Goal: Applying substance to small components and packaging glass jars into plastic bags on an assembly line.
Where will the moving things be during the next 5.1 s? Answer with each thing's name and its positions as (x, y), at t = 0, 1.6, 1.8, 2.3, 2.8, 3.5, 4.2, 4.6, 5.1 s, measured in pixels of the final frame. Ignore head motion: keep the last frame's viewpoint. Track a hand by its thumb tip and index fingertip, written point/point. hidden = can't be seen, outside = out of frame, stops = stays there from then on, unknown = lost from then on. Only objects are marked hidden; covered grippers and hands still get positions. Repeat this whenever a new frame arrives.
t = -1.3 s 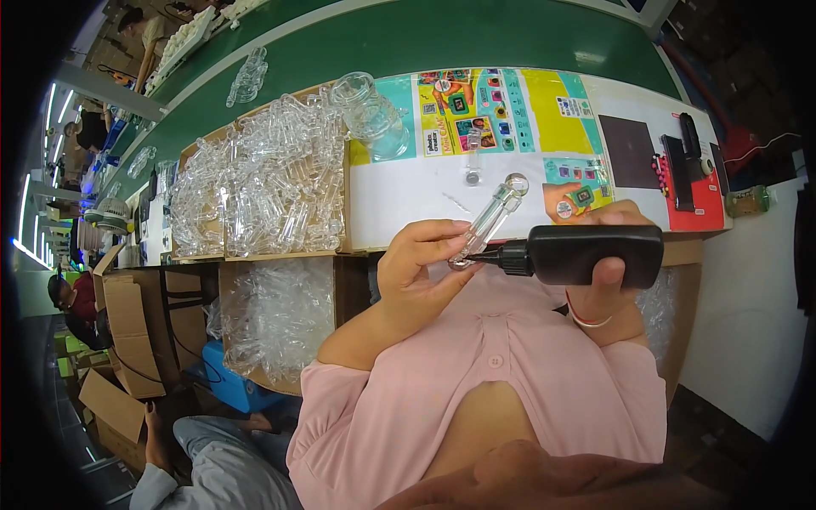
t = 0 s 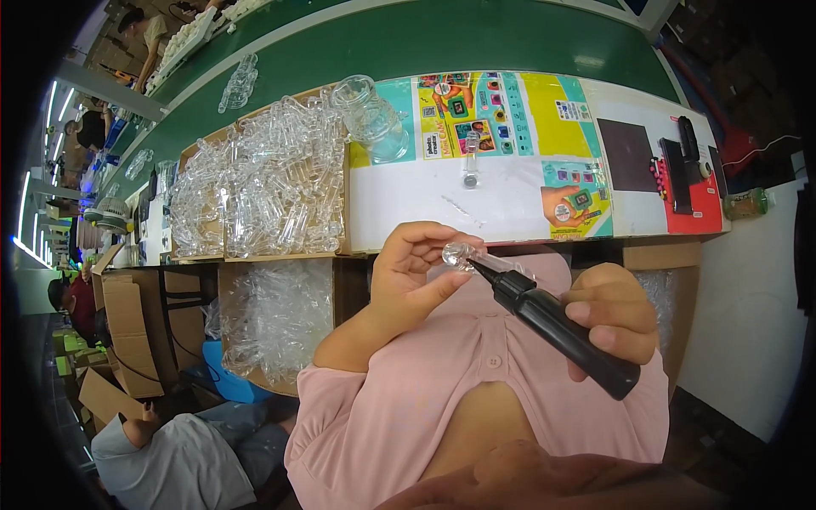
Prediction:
black glue bottle: (567, 334) (574, 297) (579, 165) (606, 120) (592, 123) stops
clear rod-shaped part: (482, 261) (467, 238) (473, 232) (466, 222) (470, 210) (518, 194) (514, 232) (500, 236) hidden
clear ribbed jar: (371, 121) (371, 121) (371, 121) (371, 121) (371, 121) (371, 119) (440, 195) (444, 195) (491, 391)
left hand: (467, 278)/(455, 233) (458, 269)/(444, 246) (462, 259)/(447, 230) (458, 204)/(462, 187) (462, 190)/(466, 191) (407, 147)/(365, 137) (468, 263)/(421, 187) (470, 264)/(424, 195) (498, 358)/(531, 293)
right hand: (554, 374)/(592, 334) (569, 332)/(599, 287) (624, 157)/(604, 128) (598, 119)/(606, 113) (620, 139)/(655, 129) (534, 176)/(526, 150) (526, 231)/(522, 190) (506, 244)/(514, 207) (583, 309)/(530, 266)

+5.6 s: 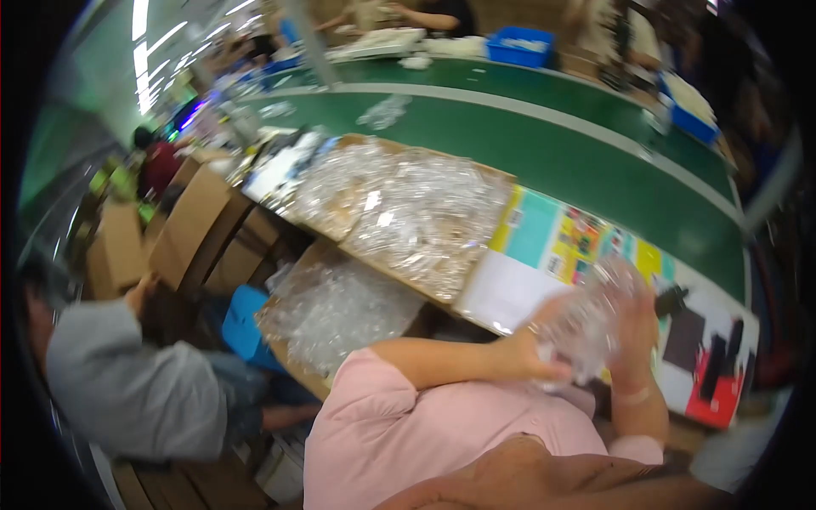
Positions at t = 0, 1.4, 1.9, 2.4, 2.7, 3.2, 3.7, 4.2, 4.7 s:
clear rod-shaped part: hidden (587, 304) (590, 335) hidden hidden hidden hidden hidden hidden
clear ribbed jar: (589, 321) (525, 295) (544, 308) (565, 391) (548, 420) (632, 251) (535, 138) (500, 133) (500, 133)
left hand: (565, 373)/(575, 306) (530, 326)/(517, 276) (546, 346)/(540, 289) (535, 404)/(569, 349) (517, 443)/(560, 430) (617, 278)/(633, 225) (542, 148)/(542, 123) (570, 205)/(592, 187) (611, 427)/(638, 435)
right hand: (602, 304)/(599, 272) (580, 298)/(575, 282) (606, 327)/(581, 310) (618, 374)/(597, 331) (591, 442)/(557, 413) (691, 338)/(689, 312) outside/(607, 509) outside outside

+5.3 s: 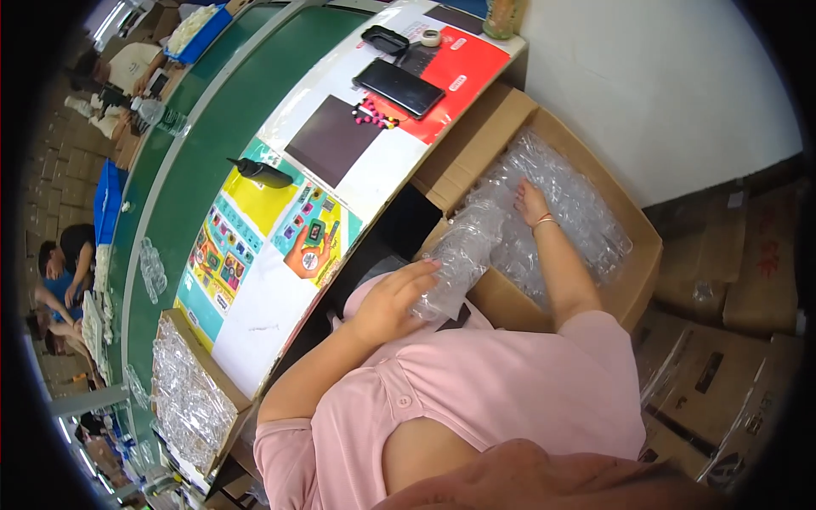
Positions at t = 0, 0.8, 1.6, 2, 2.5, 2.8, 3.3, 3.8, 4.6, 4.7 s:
clear ribbed jar: (437, 293) (113, 335) (50, 332) hidden (202, 251) (206, 242) (196, 224) stops
clear ribbed jar: hidden (160, 335) (76, 394) (93, 358) (80, 353) (76, 354) (78, 363) hidden (158, 339) (158, 339)
clear ribbed jar: hidden (256, 291) (128, 367) (150, 337) (144, 340) (141, 340) stops
clear ribbed jar: hidden (372, 244) (187, 359) (198, 328) stops
clear plastic bag: hidden (98, 338) hidden hidden (189, 246) (190, 234) (116, 214) hidden hidden hidden
clear plastic bag: hidden hidden hidden (97, 332) (84, 327) (81, 326) (82, 334) hidden (108, 352) (114, 377)
clear plastic bag: hidden hidden hidden hidden hidden (132, 348) (133, 353) (133, 353) (80, 219) (88, 223)
left hand: (429, 314)/(441, 283) (113, 418)/(85, 358) (73, 362)/(50, 317) (117, 332)/(77, 316) (108, 331)/(77, 302) (102, 334)/(73, 303) (99, 336)/(72, 314) unknown
right hand: (519, 179)/(515, 182) (425, 257)/(414, 203) unknown

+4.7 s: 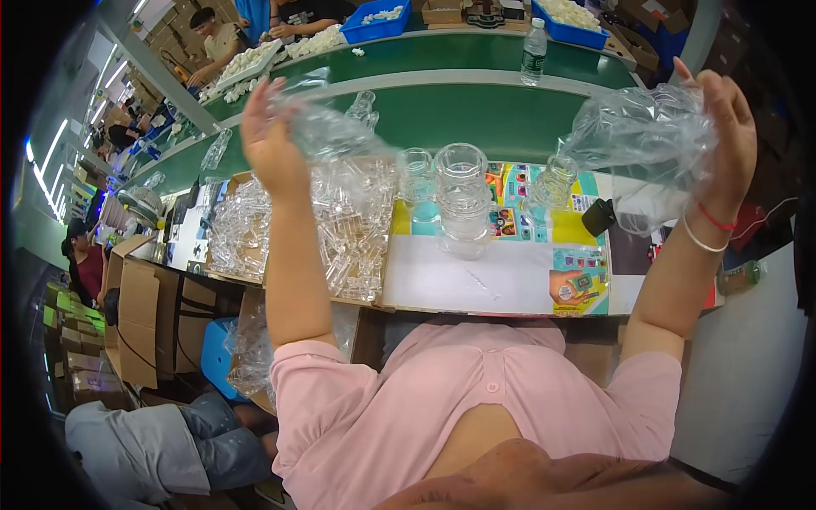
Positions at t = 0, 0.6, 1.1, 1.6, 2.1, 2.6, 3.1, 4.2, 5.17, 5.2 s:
clear ribbed jar: (463, 185) (463, 185) (491, 130) (509, 102) (500, 164) stops
clear plastic bag: (334, 140) (365, 236) (365, 236) (365, 236) (365, 236) (358, 266) (420, 318) hidden hidden hidden
clear plastic bag: (640, 138) (614, 155) (591, 170) (591, 170) (591, 170) (643, 255) (520, 330) hidden hidden hidden
left hand: (278, 105)/(280, 87) (385, 176)/(371, 147) (422, 188)/(424, 144) (440, 237)/(438, 182) (475, 216)/(491, 189) (344, 295)/(318, 277) (504, 353)/(515, 285) (339, 352)/(334, 349) (279, 330)/(268, 322) (268, 330)/(258, 323)
right hand: (707, 77)/(719, 110) (492, 183)/(475, 120) (507, 139)/(485, 70) (521, 89)/(522, 35) (501, 160)/(499, 125) (683, 204)/(669, 166) (546, 337)/(505, 333) (525, 294)/(523, 286) (573, 260)/(572, 250) (573, 258)/(573, 247)

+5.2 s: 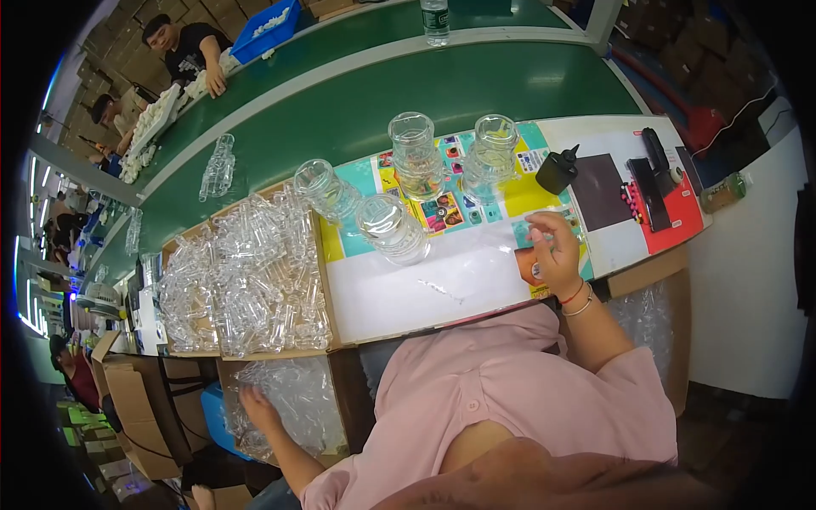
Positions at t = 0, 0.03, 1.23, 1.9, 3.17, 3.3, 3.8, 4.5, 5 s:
black glue bottle: (557, 171) (557, 171) (557, 171) (557, 171) (551, 232) stops
clear ribbed jar: (391, 229) (391, 229) (408, 238) (392, 232) stops
left hand: (262, 389)/(249, 384) (252, 392)/(240, 388) (274, 331)/(267, 321) (275, 327)/(267, 314) (202, 329)/(192, 334) (203, 330)/(195, 331) (207, 332)/(202, 330) (208, 332)/(203, 333) (212, 326)/(205, 333)
right hand: (535, 233)/(531, 221) (535, 230)/(531, 218) (419, 277)/(421, 217) (516, 244)/(548, 196) (536, 238)/(538, 242) (531, 240)/(534, 246) (534, 239)/(540, 234) stops

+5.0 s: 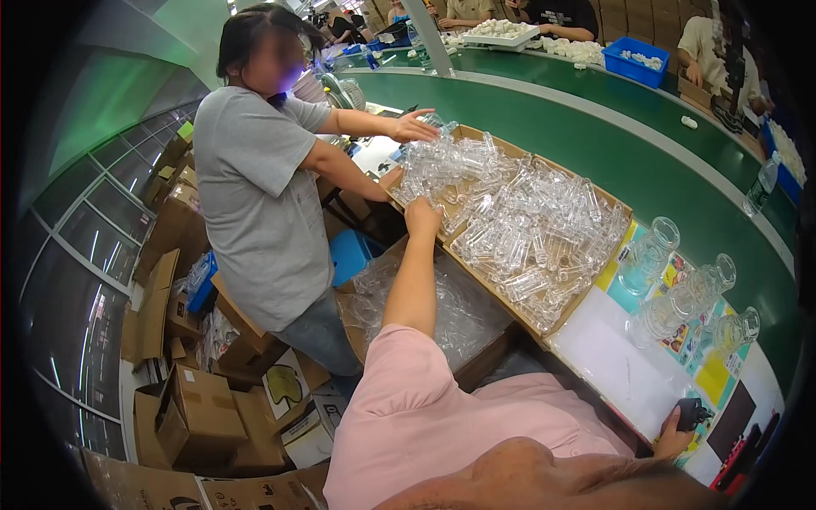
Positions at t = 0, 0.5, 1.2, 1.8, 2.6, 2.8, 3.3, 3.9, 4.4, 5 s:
black glue bottle: (690, 414) (690, 414) (689, 411) (693, 406) (703, 404) (701, 413) (692, 416) (712, 408) (682, 429) (678, 434)
clear rod-shaped part: hidden hidden (524, 280) (619, 347) (615, 342) (606, 341) (632, 363) (649, 388) stops
left hand: (440, 210)/(428, 208) (434, 207)/(424, 205) (507, 268)/(515, 241) (600, 360)/(612, 344) (605, 347)/(608, 335) (596, 348)/(600, 334) (607, 376)/(617, 351) (618, 408)/(632, 382) (616, 411)/(632, 386) (612, 411)/(627, 389)
right hand: (677, 410)/(681, 411) (678, 410)/(682, 410) (678, 407)/(678, 410) (684, 403)/(680, 408) (693, 400)/(688, 404) (690, 408)/(694, 407) (675, 433)/(705, 416) (741, 414)/(733, 386) (701, 435)/(707, 413) (693, 447)/(703, 414)

